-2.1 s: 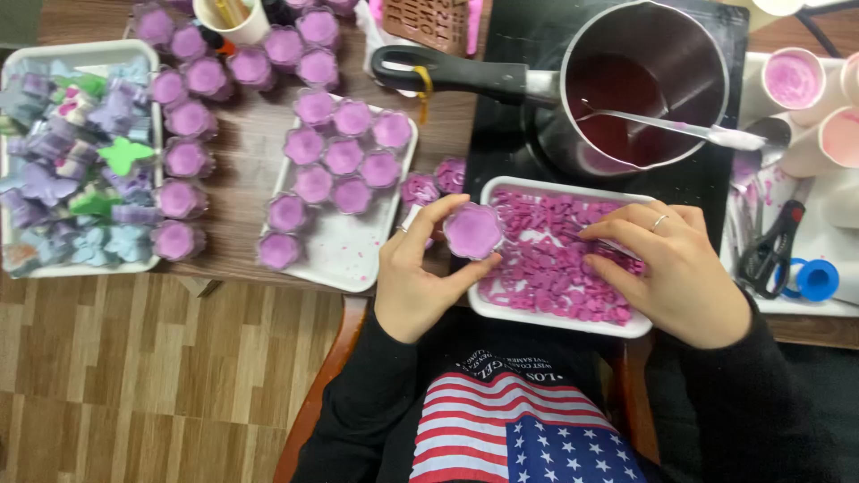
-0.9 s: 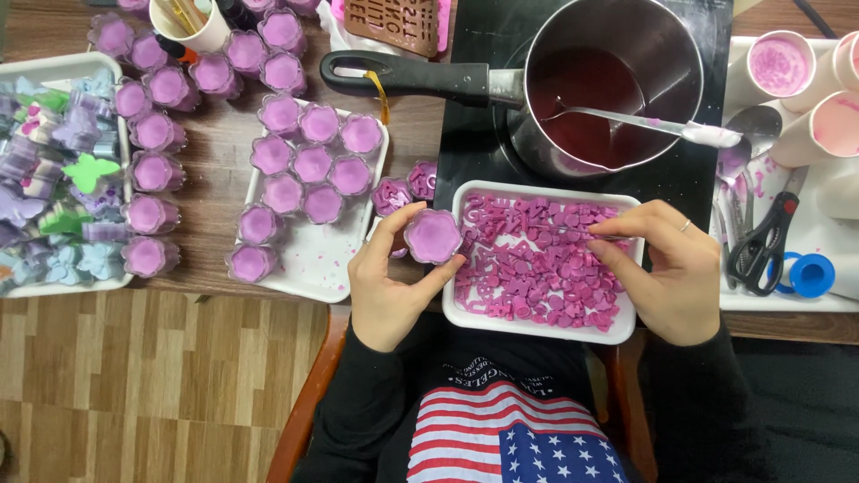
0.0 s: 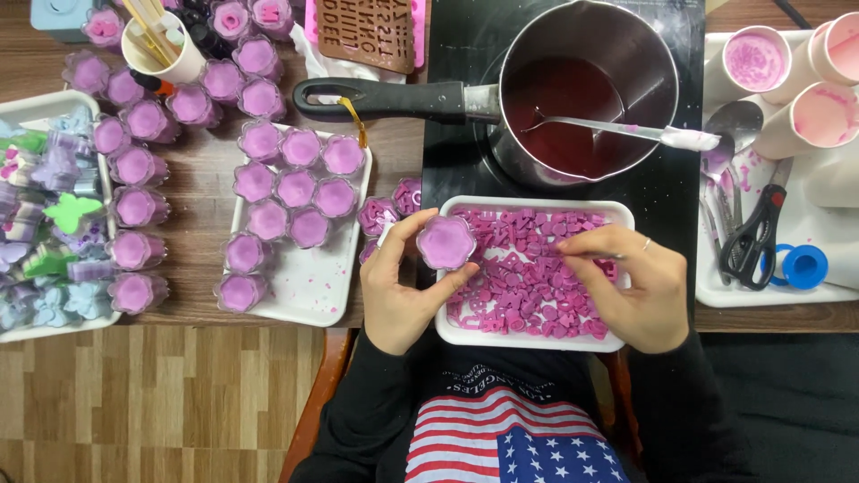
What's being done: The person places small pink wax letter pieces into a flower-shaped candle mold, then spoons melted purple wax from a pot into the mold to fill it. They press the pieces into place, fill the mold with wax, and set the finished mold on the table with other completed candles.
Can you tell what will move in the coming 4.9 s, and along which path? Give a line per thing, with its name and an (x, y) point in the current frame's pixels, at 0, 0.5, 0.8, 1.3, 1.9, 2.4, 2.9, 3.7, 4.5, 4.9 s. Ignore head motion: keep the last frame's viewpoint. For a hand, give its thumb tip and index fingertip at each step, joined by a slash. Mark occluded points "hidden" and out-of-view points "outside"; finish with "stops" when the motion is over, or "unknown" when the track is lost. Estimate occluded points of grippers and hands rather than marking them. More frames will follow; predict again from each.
flower-shaped cup of purple wax: (446, 243) (421, 233) (418, 232) (422, 238) (426, 244) (422, 246) (461, 252) (489, 264) stops
metal tweezers: (597, 255) (563, 255) (547, 252) (560, 261) (530, 275) (530, 261) (594, 258) (543, 285) (527, 266) (522, 266)
pink wax letter A: hidden hidden hidden hidden hidden hidden (506, 261) (485, 271) (487, 261) (486, 253)
left hand: (473, 269)/(433, 212) (452, 259)/(406, 202) (450, 259)/(403, 203) (452, 262)/(407, 206) (454, 268)/(409, 210) (451, 269)/(404, 214) (482, 281)/(446, 217) (498, 288)/(470, 227) (495, 286)/(468, 229) (488, 277)/(463, 228)
right hand: (572, 258)/(568, 244) (539, 258)/(530, 241) (518, 253)/(511, 236) (535, 266)/(530, 253) (514, 282)/(506, 271) (512, 277)/(508, 263) (582, 262)/(591, 243) (540, 293)/(548, 286) (535, 293)/(544, 291) (527, 284)/(533, 284)

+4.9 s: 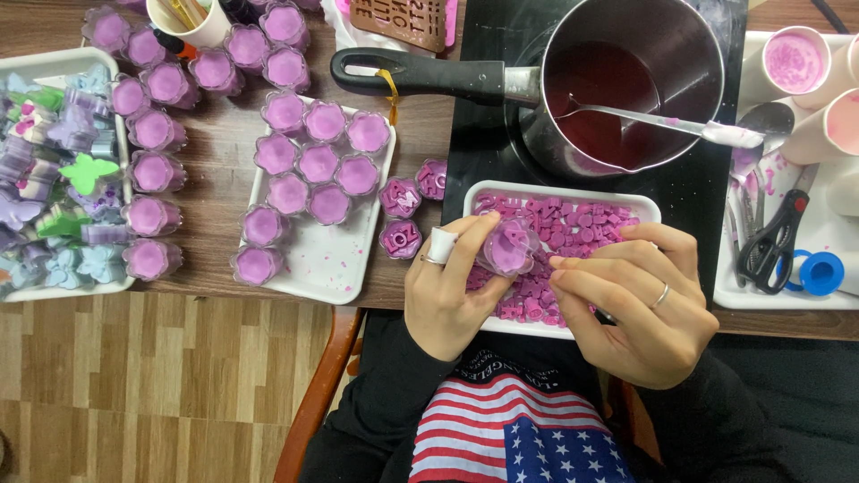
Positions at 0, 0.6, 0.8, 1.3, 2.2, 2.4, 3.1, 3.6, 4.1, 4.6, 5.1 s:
flower-shaped cup of purple wax: (510, 250) (511, 249) (519, 253) (525, 264) (532, 283) (530, 276) (533, 280) (532, 279) (525, 266) (515, 230) (481, 220)
metal tweezers: (550, 258) (592, 238) (593, 225) (636, 277) (620, 278) (619, 283) (567, 281) (596, 281) (677, 267) (674, 256) (612, 277)
pink wax letter A: (514, 241) (512, 260) (516, 262) (525, 256) (538, 277) (536, 268) (536, 268) (538, 266) (534, 256) (521, 223) (485, 216)
left hand: (509, 267)/(491, 214) (506, 271)/(493, 215) (508, 275)/(503, 221) (532, 288)/(514, 229) (534, 311)/(527, 246) (531, 305)/(522, 239) (535, 307)/(526, 241) (535, 310)/(527, 242) (527, 290)/(519, 229) (538, 259)/(507, 193) (507, 247)/(466, 183)
right hand: (554, 276)/(562, 276) (586, 243)/(587, 224) (585, 227)/(587, 207) (592, 271)/(618, 256) (583, 288)/(597, 271) (572, 272)/(596, 266) (570, 289)/(581, 279) (590, 280)/(605, 275) (646, 252)/(670, 247) (638, 251)/(647, 244) (582, 276)/(583, 268)

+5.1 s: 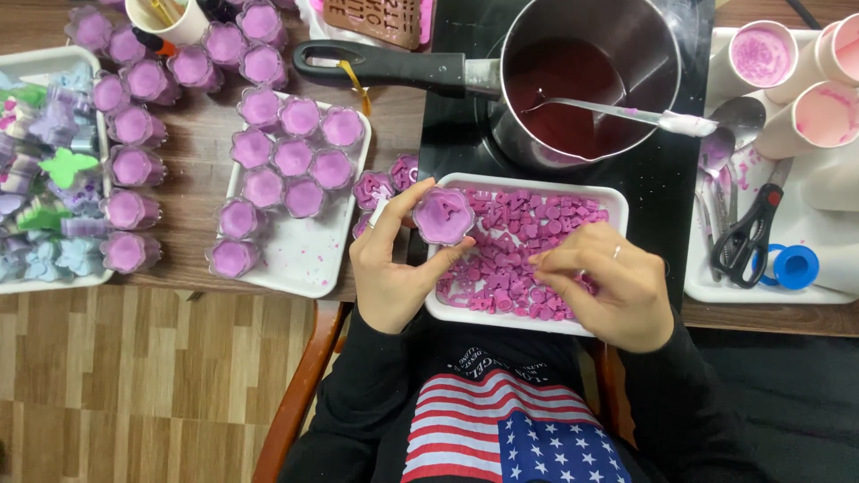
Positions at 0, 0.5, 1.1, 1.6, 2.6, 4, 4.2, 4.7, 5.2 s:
flower-shaped cup of purple wax: (443, 216) (444, 220) (459, 242) (474, 239) (457, 233) (507, 259) (513, 267) (516, 268) (512, 262)
metal tweezers: (570, 272) (560, 270) (570, 278) (609, 266) hidden (577, 247) (585, 258) (595, 261) (586, 288)
pink wax letter A: (447, 212) (447, 215) (464, 238) (481, 235) (464, 229) (514, 247) stops
left hand: (470, 243)/(427, 180) (469, 245)/(429, 183) (477, 272)/(452, 207) (493, 271)/(468, 204) (482, 263)/(450, 200) (512, 288)/(504, 220) (511, 296)/(508, 229) (518, 298)/(512, 229) (517, 294)/(506, 221)
right hand: (543, 271)/(543, 263) (532, 271)/(535, 261) (544, 285)/(543, 272) (582, 274)/(584, 260) (549, 245)/(556, 241) (567, 256)/(573, 236) (565, 263)/(575, 244) (581, 262)/(594, 247) (574, 287)/(595, 287)

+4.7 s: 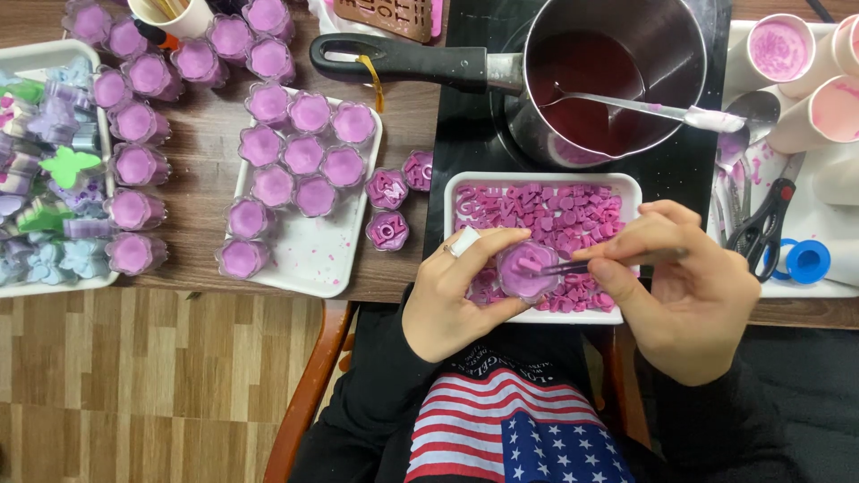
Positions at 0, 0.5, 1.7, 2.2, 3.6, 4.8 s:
metal tweezers: (611, 262) (603, 290) (600, 273) (576, 283) (568, 305) (678, 290)
pink wax letter A: (527, 252) (529, 254) (536, 264) (542, 269) (547, 277) (540, 272)
pink wax letter M: (528, 267) (515, 269) (522, 275) (524, 281) (531, 285) (522, 280)
left hand: (530, 299)/(524, 230) (528, 295)/(518, 222) (533, 300)/(526, 230) (535, 306)/(530, 232) (538, 311)/(539, 240) (527, 307)/(536, 236)
right hand: (595, 263)/(610, 248) (590, 289)/(613, 289) (600, 270)/(621, 273) (578, 293)/(591, 298) (557, 312)/(582, 312) (616, 273)/(650, 263)

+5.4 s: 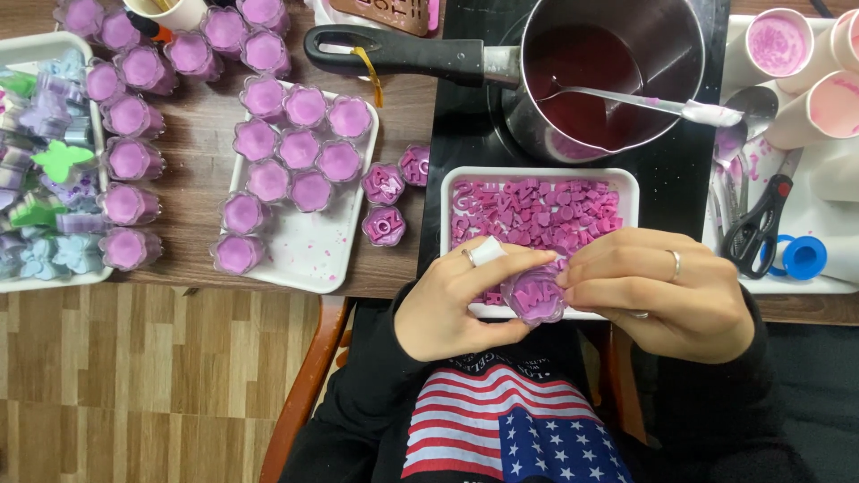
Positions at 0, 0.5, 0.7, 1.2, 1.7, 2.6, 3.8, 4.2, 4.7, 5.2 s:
metal tweezers: (624, 311) (644, 340) (637, 343) (638, 336) (646, 351) (617, 334) (609, 325) (622, 327) (617, 314) (642, 331)
right hand: (573, 307)/(572, 285) (586, 343)/(590, 318) (577, 338)/(581, 317) (582, 334)/(583, 310) (589, 345)/(597, 327) (575, 330)/(575, 307) (569, 310)/(574, 291) (573, 304)/(586, 293) (572, 289)/(578, 280) (586, 288)/(595, 282)

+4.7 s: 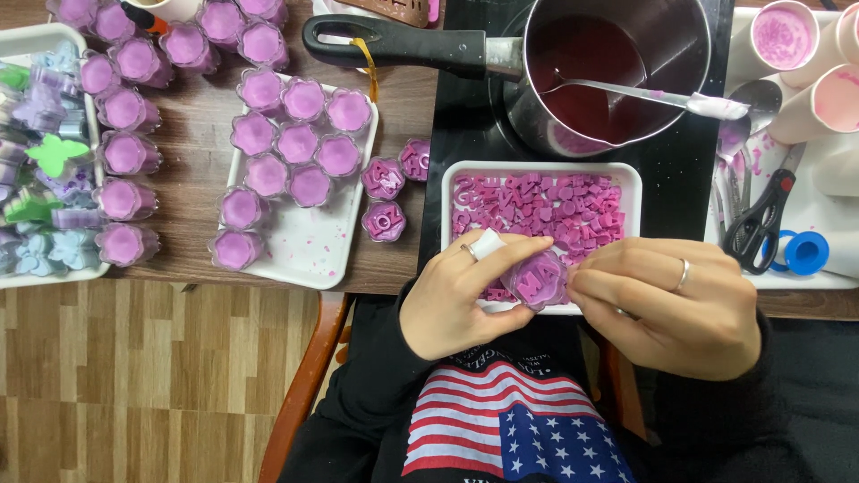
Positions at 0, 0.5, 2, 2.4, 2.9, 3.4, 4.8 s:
flower-shaped cup of purple wax: (537, 279) (537, 278) (468, 224) (460, 222) (462, 225) (463, 228) (509, 249)
metal tweezers: (617, 310) (642, 328) (569, 268) (548, 258) hidden hidden (593, 210)
pink wax letter A: (546, 276) (547, 274) (476, 219) (470, 216) (472, 219) (473, 223) (519, 246)
pink wax letter M: (529, 284) (529, 283) (460, 232) (453, 230) (455, 233) (456, 235) (501, 253)
left hand: (529, 307)/(548, 237) (530, 308)/(548, 238) (477, 252)/(459, 188) (473, 253)/(449, 188) (474, 255)/(450, 188) (475, 257)/(452, 193) (508, 277)/(500, 211)
right hand: (571, 285)/(578, 276) (586, 284)/(595, 278) (539, 264)/(539, 253) (522, 261)/(518, 246) (525, 264)/(509, 249) (534, 265)/(512, 250) (586, 208)/(592, 188)

